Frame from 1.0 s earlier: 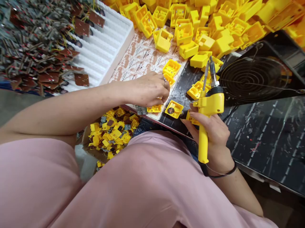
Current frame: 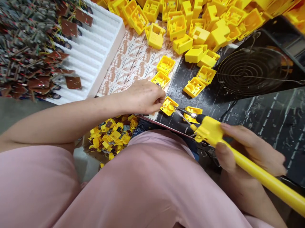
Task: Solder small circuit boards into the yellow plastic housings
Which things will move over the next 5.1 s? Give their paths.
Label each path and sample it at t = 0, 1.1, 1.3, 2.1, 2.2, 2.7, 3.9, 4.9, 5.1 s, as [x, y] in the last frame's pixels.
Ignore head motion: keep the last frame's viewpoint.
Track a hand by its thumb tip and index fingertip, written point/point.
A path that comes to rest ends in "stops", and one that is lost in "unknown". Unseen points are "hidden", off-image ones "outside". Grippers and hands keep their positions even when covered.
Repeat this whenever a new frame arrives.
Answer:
yellow soldering gun: [211, 132] [203, 132] [205, 129] [201, 127] [204, 127] [207, 125] [209, 126] [212, 124] [211, 119]
left hand: [158, 101]/[156, 104] [161, 101]/[158, 104] [161, 102]/[158, 104] [162, 96]/[162, 99] [157, 95]/[160, 98] [155, 100]/[161, 104] [164, 97]/[160, 99] [165, 96]/[160, 99] [167, 100]/[168, 97]
right hand: [205, 140]/[216, 128] [201, 145]/[200, 146] [205, 143]/[205, 141] [201, 134]/[205, 123] [204, 133]/[209, 124] [207, 132]/[216, 121] [206, 135]/[226, 125] [206, 138]/[220, 131] unknown

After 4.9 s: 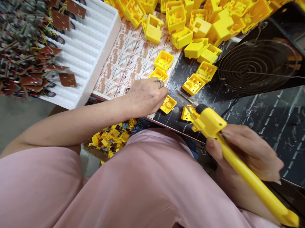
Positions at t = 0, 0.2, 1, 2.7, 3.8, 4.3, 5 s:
yellow soldering gun: [211, 124] [210, 119] [207, 100] [172, 85] hidden hidden [181, 131]
yellow plastic housing: [189, 114] [189, 114] [180, 110] [159, 101] [161, 108] stops
yellow plastic housing: [158, 75] [158, 75] [162, 74] hidden [171, 110] stops
yellow plastic housing: [163, 61] [163, 61] [167, 61] hidden [188, 116] stops
left hand: [163, 94]/[158, 97] [164, 98]/[166, 95] [169, 79]/[169, 50] [40, 36]/[56, 15] [142, 88]/[143, 89] [147, 106]/[148, 107] [149, 107]/[148, 109]

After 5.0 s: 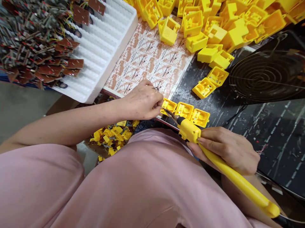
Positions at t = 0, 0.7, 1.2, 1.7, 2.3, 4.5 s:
yellow soldering gun: [190, 132] [200, 131] [204, 128] [193, 127] hidden [206, 102]
yellow plastic housing: [168, 108] [167, 108] [167, 108] [167, 110] [167, 109] [162, 85]
yellow plastic housing: [200, 118] [200, 118] [200, 118] [200, 118] [200, 118] [192, 117]
left hand: [158, 106]/[156, 109] [158, 106]/[156, 108] [159, 100]/[160, 102] [161, 101]/[160, 103] [160, 101]/[160, 102] [114, 30]/[116, 36]
right hand: [189, 141]/[197, 142] [205, 145]/[208, 141] [205, 136]/[216, 125] [192, 134]/[198, 142] unknown

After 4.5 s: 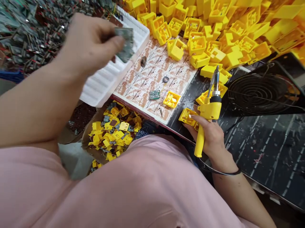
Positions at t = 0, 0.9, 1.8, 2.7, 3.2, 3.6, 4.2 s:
yellow soldering gun: [210, 111] [202, 112] hidden hidden [210, 143] [200, 142] [216, 140]
yellow plastic housing: [187, 117] [182, 118] [178, 116] stops
small wired circuit board: [124, 44] [160, 77] stops
left hand: [132, 46]/[133, 50] [137, 96]/[146, 96] [170, 109]/[170, 112] [171, 112]/[166, 114] stops

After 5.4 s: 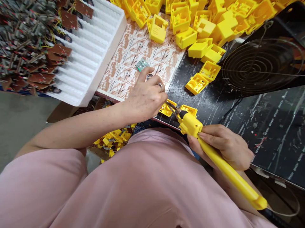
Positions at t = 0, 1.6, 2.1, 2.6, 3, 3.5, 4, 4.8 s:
yellow soldering gun: [191, 125] hidden [220, 104] [199, 131] [191, 131] [192, 131] [233, 110] [194, 76]
yellow plastic housing: [189, 111] [189, 111] [186, 113] [184, 112] [184, 112] [184, 112] [184, 112] [170, 97]
left hand: [166, 96]/[159, 101] [158, 94]/[161, 96] [164, 113]/[166, 97] [160, 102]/[158, 104] [161, 102]/[159, 104] [161, 103]/[159, 104] [162, 102]/[160, 105] [135, 79]/[134, 79]

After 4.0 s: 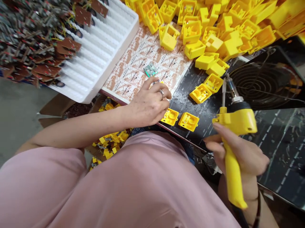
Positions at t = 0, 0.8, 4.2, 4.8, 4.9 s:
yellow soldering gun: [234, 123] [200, 86] [200, 123] [212, 126] [213, 125]
yellow plastic housing: [189, 122] [175, 104] stops
left hand: [166, 108]/[163, 110] [141, 81]/[140, 81] [173, 93]/[166, 97] [175, 96]/[171, 99] [175, 95]/[170, 100]
right hand: [205, 139]/[207, 129] [177, 110]/[178, 96] [194, 131]/[201, 138] [206, 135]/[216, 142] [206, 134]/[216, 140]

